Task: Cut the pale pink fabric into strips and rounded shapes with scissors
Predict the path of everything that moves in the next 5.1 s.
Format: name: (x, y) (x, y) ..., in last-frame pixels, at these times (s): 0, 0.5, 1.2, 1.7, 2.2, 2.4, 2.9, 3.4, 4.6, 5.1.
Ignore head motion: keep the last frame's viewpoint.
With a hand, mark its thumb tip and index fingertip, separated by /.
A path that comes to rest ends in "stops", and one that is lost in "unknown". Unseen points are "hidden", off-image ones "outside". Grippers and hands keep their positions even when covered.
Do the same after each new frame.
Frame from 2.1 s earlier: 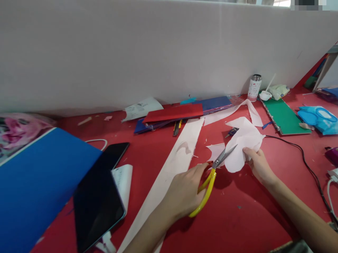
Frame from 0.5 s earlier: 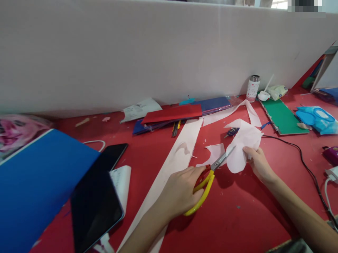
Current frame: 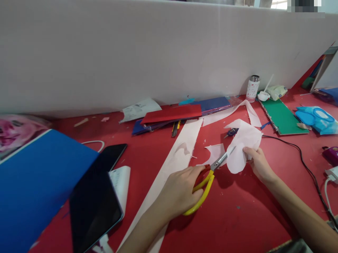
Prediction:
left hand: (201, 182)/(207, 171) (200, 182)/(208, 167) (205, 180)/(209, 168) (206, 179)/(210, 167) (208, 179)/(211, 166) (207, 179)/(210, 165) (207, 180)/(211, 165) (207, 181)/(212, 165) (208, 182)/(213, 168) (209, 182)/(214, 167)
right hand: (243, 149)/(240, 148) (242, 149)/(239, 149) (240, 150)/(237, 149) (239, 151)/(235, 149) (238, 152)/(233, 153) (238, 153)/(232, 153) (236, 154)/(232, 153) (236, 155)/(230, 151) (236, 154)/(231, 154) (237, 154)/(232, 153)

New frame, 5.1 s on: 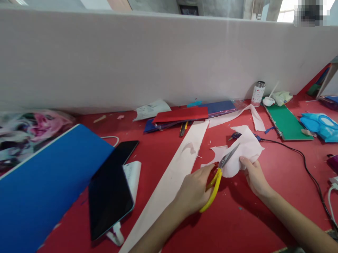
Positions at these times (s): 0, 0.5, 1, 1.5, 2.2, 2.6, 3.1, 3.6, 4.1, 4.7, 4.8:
scissors with red and yellow handles: (219, 169) (219, 169) (219, 169) (219, 167) (219, 166) (217, 165) (216, 164) (206, 160) (203, 163) stops
rounded pale pink fabric piece: (240, 153) (240, 153) (240, 152) (239, 153) (237, 155) (235, 157) stops
left hand: (213, 181)/(218, 167) (212, 181)/(218, 168) (212, 180)/(216, 168) (213, 179)/(216, 164) (214, 178)/(216, 164) (212, 177)/(216, 165) (212, 176)/(214, 164) (206, 166)/(201, 163) (132, 146)/(114, 149) (130, 164)/(111, 162) (129, 164)/(111, 160)
right hand: (241, 156)/(236, 155) (240, 156)/(236, 152) (241, 156)/(235, 154) (239, 158)/(234, 160) (237, 159)/(232, 160) (235, 161)/(233, 162) (233, 163)/(231, 161) (236, 161)/(233, 158) stops

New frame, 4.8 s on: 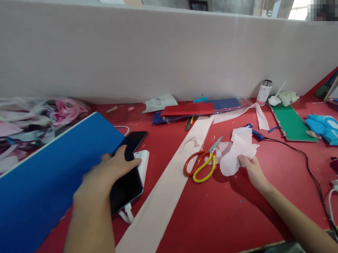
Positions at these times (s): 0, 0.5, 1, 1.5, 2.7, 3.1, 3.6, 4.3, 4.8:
rounded pale pink fabric piece: (236, 154) (235, 156) (234, 157) (233, 160) (232, 174) (233, 178) (236, 171) (233, 172) (231, 174)
left hand: (139, 151)/(122, 147) (137, 152)/(123, 151) (136, 153)/(122, 150) (136, 155)/(123, 151) (227, 176)/(218, 184) (232, 188)/(223, 196) (233, 181)/(226, 189) (231, 176)/(224, 184) (223, 181)/(216, 188)
right hand: (238, 155)/(234, 154) (237, 157)/(234, 153) (236, 158)/(233, 157) (235, 159)/(231, 157) (238, 158)/(235, 160) (241, 153)/(241, 153) (247, 133)/(245, 131) (241, 173)/(233, 171) (238, 180)/(231, 177)

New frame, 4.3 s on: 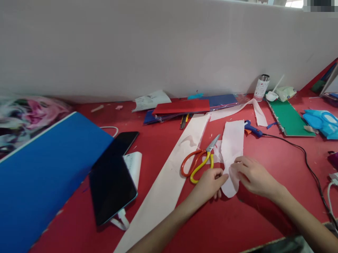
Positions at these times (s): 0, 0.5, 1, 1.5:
left hand: (230, 175)/(223, 183) (222, 180)/(215, 188) (219, 180)/(215, 188) (220, 180)/(214, 189)
right hand: (240, 172)/(232, 169) (238, 179)/(230, 176) (241, 170)/(233, 167) (244, 167)/(236, 165)

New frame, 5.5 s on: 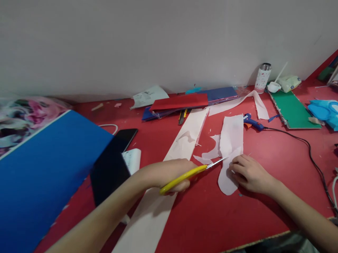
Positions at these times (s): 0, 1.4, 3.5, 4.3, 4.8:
scissors with red and yellow handles: (202, 169) (206, 168) hidden (214, 161) (215, 157)
left hand: (183, 190)/(180, 190) (191, 186)/(189, 185) unknown

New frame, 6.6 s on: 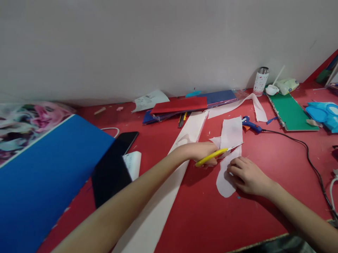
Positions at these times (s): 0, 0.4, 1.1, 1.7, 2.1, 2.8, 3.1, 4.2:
scissors with red and yellow handles: (221, 151) (219, 146) (193, 140) stops
rounded pale pink fabric piece: (227, 174) (227, 174) (227, 174) (227, 174) (228, 174) (225, 168) (227, 168) (222, 164)
rectangular pale pink fabric offcut: (232, 132) (232, 128) (217, 132) stops
left hand: (212, 164)/(212, 166) (218, 157)/(211, 159) (197, 143)/(188, 146) (218, 158)/(216, 163) (222, 160)/(221, 163) (218, 160)/(219, 162) (218, 163)/(218, 166) (216, 159)/(211, 166)
right hand: (231, 177)/(228, 175) (230, 176)/(227, 175) (234, 177)/(227, 175) (234, 174)/(229, 174) (232, 173)/(236, 169) (235, 162)/(237, 143) (228, 162)/(226, 164) (222, 162)/(223, 168)

